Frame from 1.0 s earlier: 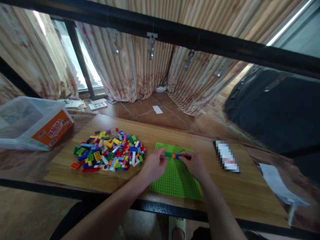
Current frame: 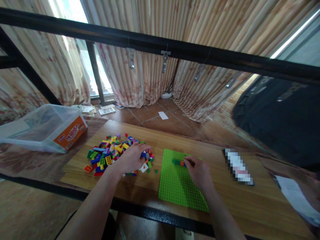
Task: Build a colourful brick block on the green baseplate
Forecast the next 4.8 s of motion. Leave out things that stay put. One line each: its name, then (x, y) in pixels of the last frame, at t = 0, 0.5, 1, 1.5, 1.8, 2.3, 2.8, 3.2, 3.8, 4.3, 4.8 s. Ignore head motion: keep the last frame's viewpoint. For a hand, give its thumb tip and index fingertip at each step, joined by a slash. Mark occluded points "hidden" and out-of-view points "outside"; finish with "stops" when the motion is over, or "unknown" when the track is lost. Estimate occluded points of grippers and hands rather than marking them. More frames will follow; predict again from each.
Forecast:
grey brick: hidden (148, 157) (154, 152) (173, 166) (174, 165) (175, 165) (175, 166) (175, 166) (173, 166) hidden hidden
left hand: (142, 158)/(152, 152) (146, 159)/(153, 153) (152, 155)/(159, 145) (170, 170)/(178, 156) (170, 168)/(179, 156) (171, 168)/(177, 154) (170, 168)/(175, 152) (170, 168)/(174, 152) (170, 168)/(172, 155) (171, 163)/(171, 165) (171, 163)/(170, 168)
right hand: (185, 160)/(183, 160) (184, 160)/(181, 161) (186, 159)/(182, 159) (187, 161)/(183, 161) (187, 162)/(182, 163) (180, 165)/(176, 166) (177, 166)/(174, 165) (177, 166)/(173, 166) (177, 166)/(174, 170) stops

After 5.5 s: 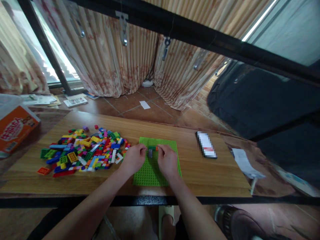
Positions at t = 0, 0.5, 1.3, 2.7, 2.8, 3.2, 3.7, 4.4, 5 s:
dark blue brick: (115, 146) (117, 144) (119, 141) (150, 159) stops
left hand: (144, 150)/(148, 154) (118, 140)/(123, 138) (120, 142)/(123, 142) (145, 159)/(153, 153) (145, 158)/(153, 152) (145, 157)/(152, 150) (148, 159)/(151, 150) (148, 159)/(151, 148) (147, 159)/(152, 146)
right hand: (160, 148)/(155, 147) (152, 153)/(152, 146) (161, 146)/(159, 142) (148, 164)/(149, 156) (147, 163)/(149, 156) (151, 163)/(152, 155) (153, 157)/(152, 160) stops

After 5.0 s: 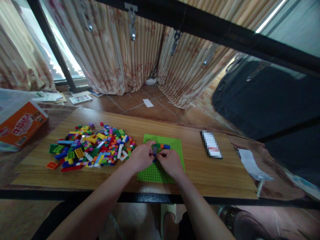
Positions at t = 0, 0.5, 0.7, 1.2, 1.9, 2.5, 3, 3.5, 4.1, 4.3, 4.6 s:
left hand: (152, 157)/(156, 144) (151, 157)/(155, 142) (151, 157)/(155, 142) (150, 160)/(156, 145) (149, 159)/(155, 144) (151, 156)/(156, 146) (154, 152)/(152, 142) (155, 152)/(152, 144) (122, 124)/(122, 121) (111, 121)/(113, 118) (106, 124)/(108, 120)
right hand: (158, 155)/(156, 158) (158, 155)/(155, 158) (157, 155)/(155, 158) (158, 160)/(156, 163) (158, 160)/(156, 164) (158, 157)/(156, 161) (159, 153)/(157, 157) (159, 154)/(157, 158) (158, 149)/(155, 150) (143, 157)/(141, 154) (134, 160)/(130, 152)

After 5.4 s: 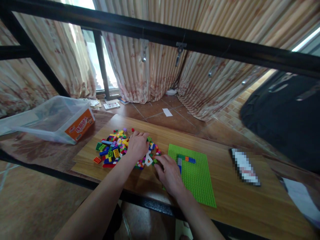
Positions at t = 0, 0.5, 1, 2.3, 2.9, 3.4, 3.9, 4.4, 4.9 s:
dark green brick: hidden hidden (178, 156) (195, 164) (193, 164) (193, 165) (194, 164) (193, 164) hidden
left hand: (147, 142)/(149, 136) (154, 138)/(154, 133) (179, 153)/(179, 151) (179, 160)/(181, 158) (178, 160)/(181, 159) (184, 167)/(189, 161) (191, 176)/(196, 168) stops
right hand: (156, 165)/(152, 159) (168, 159)/(163, 157) (179, 158)/(176, 154) (196, 165)/(196, 164) (193, 167)/(194, 165) (198, 164)/(196, 166) (196, 164)/(193, 165) stops

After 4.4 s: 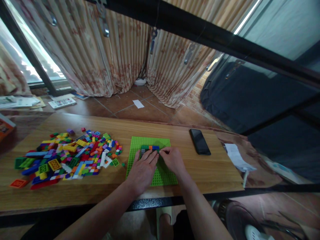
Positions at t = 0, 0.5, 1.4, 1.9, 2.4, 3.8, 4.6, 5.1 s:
left hand: (155, 165)/(160, 156) (154, 165)/(160, 157) (154, 165)/(161, 156) (144, 156)/(149, 149) (145, 160)/(147, 148) (153, 151)/(159, 150) (147, 155)/(159, 148) (153, 147)/(158, 140)

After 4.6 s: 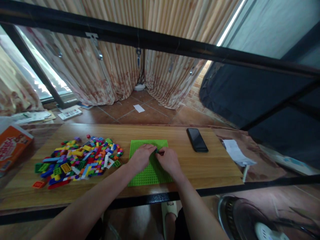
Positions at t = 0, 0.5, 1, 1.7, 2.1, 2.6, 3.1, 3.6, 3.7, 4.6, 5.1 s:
left hand: (146, 156)/(158, 149) (151, 148)/(156, 141) (155, 151)/(157, 143) (149, 142)/(150, 135) (121, 139)/(122, 135) (115, 142)/(119, 137) (148, 160)/(149, 149) (149, 160)/(150, 151) (148, 160)/(150, 151) (109, 133)/(114, 129) (77, 129)/(87, 127)
right hand: (157, 154)/(158, 154) (155, 154)/(157, 154) (154, 154)/(156, 156) (159, 147)/(160, 155) (163, 142)/(161, 148) (155, 146)/(154, 145) (154, 148)/(153, 148) (154, 149)/(153, 148) (154, 148)/(152, 148) (162, 139)/(161, 140) (128, 162)/(125, 162)

